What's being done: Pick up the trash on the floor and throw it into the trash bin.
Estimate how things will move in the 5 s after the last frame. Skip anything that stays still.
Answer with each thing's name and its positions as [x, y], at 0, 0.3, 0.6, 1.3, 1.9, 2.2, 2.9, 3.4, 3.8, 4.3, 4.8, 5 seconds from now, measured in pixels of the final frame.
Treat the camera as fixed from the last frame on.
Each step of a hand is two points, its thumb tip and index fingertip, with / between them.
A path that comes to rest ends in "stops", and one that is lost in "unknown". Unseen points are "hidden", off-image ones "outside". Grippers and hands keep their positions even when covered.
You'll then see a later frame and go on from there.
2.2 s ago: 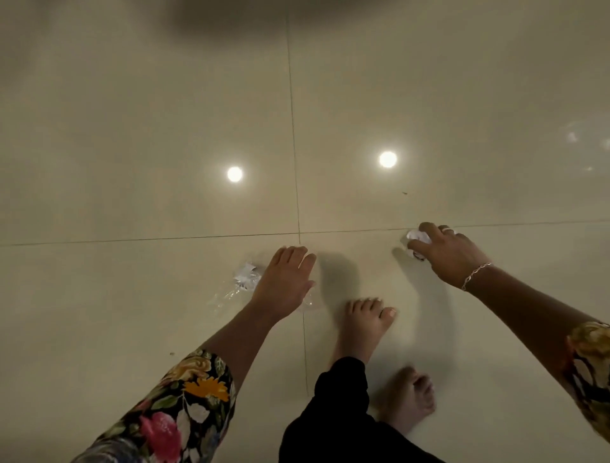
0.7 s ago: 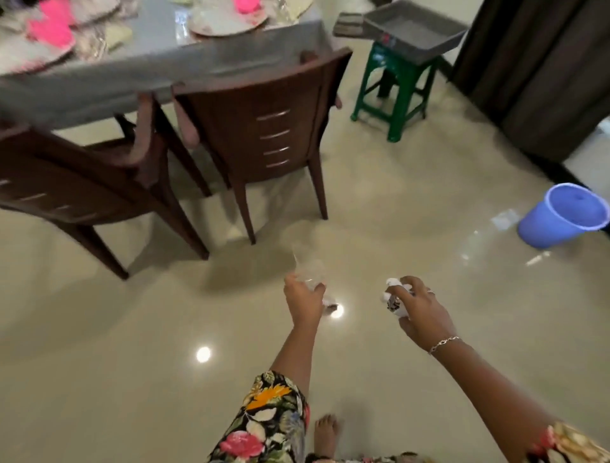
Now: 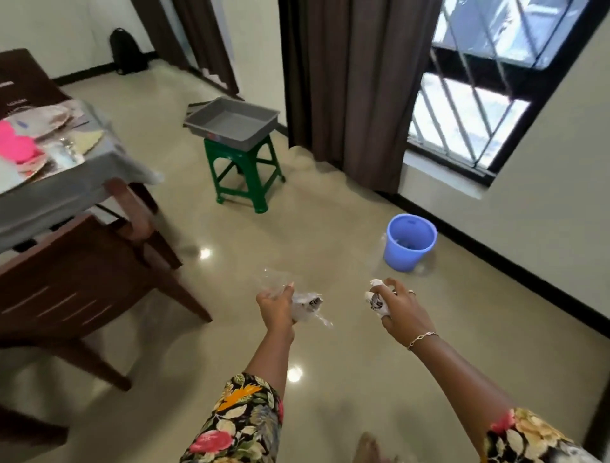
crumpled white paper ball: [378, 299] [427, 252] [445, 204] [442, 194] [432, 201] [425, 200] hidden hidden hidden hidden hidden hidden
clear plastic wrapper with label: [296, 300] [351, 243] [382, 189] [416, 184] [414, 195] [414, 195] hidden hidden hidden hidden hidden hidden
left hand: [293, 285]/[277, 291] [346, 234]/[331, 239] [380, 186]/[368, 189] [418, 185]/[408, 181] [409, 204]/[402, 192] [410, 202]/[406, 192] [346, 151]/[337, 147] [230, 143]/[221, 145] [181, 128]/[173, 130] [144, 98]/[137, 99] [96, 80]/[89, 79] [82, 74]/[76, 74]
right hand: [389, 314]/[373, 284] [436, 267]/[424, 244] [451, 214]/[442, 198] [444, 206]/[441, 197] [435, 207]/[433, 200] [435, 206]/[439, 198] [377, 149]/[368, 144] [264, 138]/[255, 134] [211, 122]/[203, 118] [170, 95]/[163, 92] [126, 84]/[122, 81] [114, 77]/[111, 74]

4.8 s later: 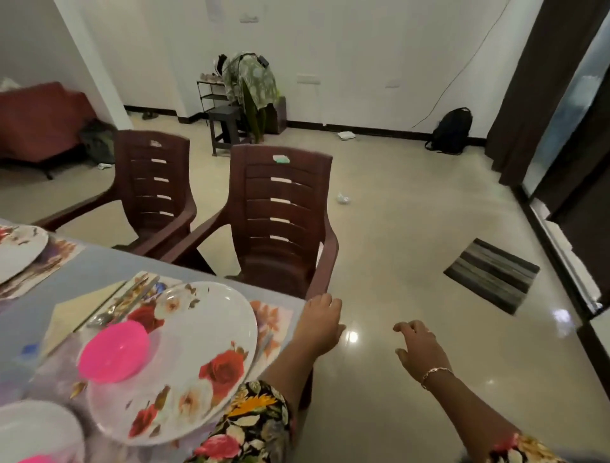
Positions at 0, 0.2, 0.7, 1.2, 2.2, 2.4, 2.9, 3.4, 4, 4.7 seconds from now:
crumpled clear plastic bag: [343, 199] [343, 199] [343, 199] [343, 199] [343, 199] [343, 199] [343, 199] [339, 198] [320, 156] [263, 160]
left hand: [342, 321]/[335, 303] [340, 272]/[332, 262] [362, 220]/[358, 214] [365, 175]/[359, 176] [344, 130]/[339, 132] [339, 133]/[335, 136] [327, 168]/[324, 170] [324, 192]/[321, 195] [313, 156]/[310, 160] [259, 169]/[256, 173]
right hand: [397, 346]/[395, 325] [390, 291]/[390, 277] [391, 228]/[388, 220] [397, 181]/[392, 177] [368, 132]/[366, 131] [361, 133]/[359, 134] [344, 174]/[344, 175] [338, 196]/[340, 195] [322, 152]/[320, 152] [263, 158]/[262, 158]

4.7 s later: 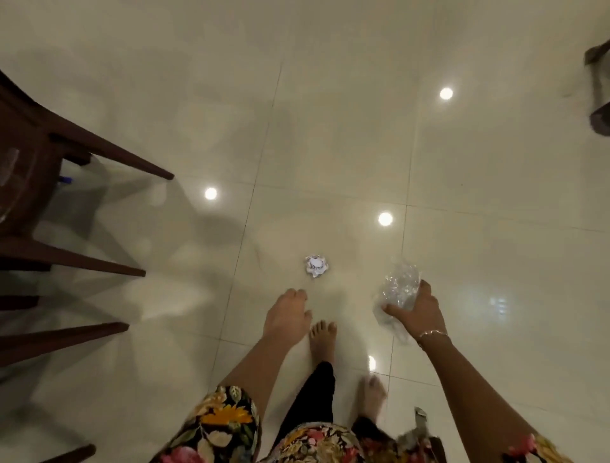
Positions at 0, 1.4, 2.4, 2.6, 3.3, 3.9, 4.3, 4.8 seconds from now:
crumpled clear plastic bag: [399, 292] [344, 228] outside hidden hidden hidden hidden hidden
crumpled white paper ball: [316, 265] [286, 258] outside hidden hidden hidden hidden outside
left hand: [308, 305]/[304, 293] [283, 276]/[276, 246] unknown
right hand: [378, 307]/[410, 287] [335, 259]/[353, 204] outside unknown

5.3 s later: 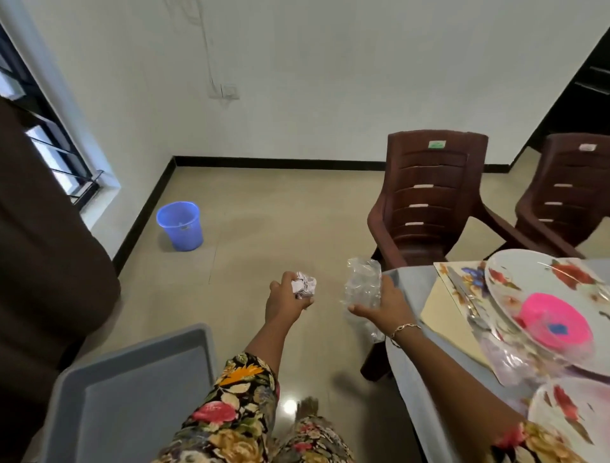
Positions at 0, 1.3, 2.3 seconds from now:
crumpled clear plastic bag: [363, 289] [206, 146] [160, 171]
crumpled white paper ball: [304, 285] [168, 156] [149, 176]
left hand: [313, 299]/[298, 279] [175, 159]/[163, 155] [152, 175]/[146, 176]
right hand: [347, 310]/[369, 277] [201, 151]/[211, 147] [169, 171]/[182, 172]

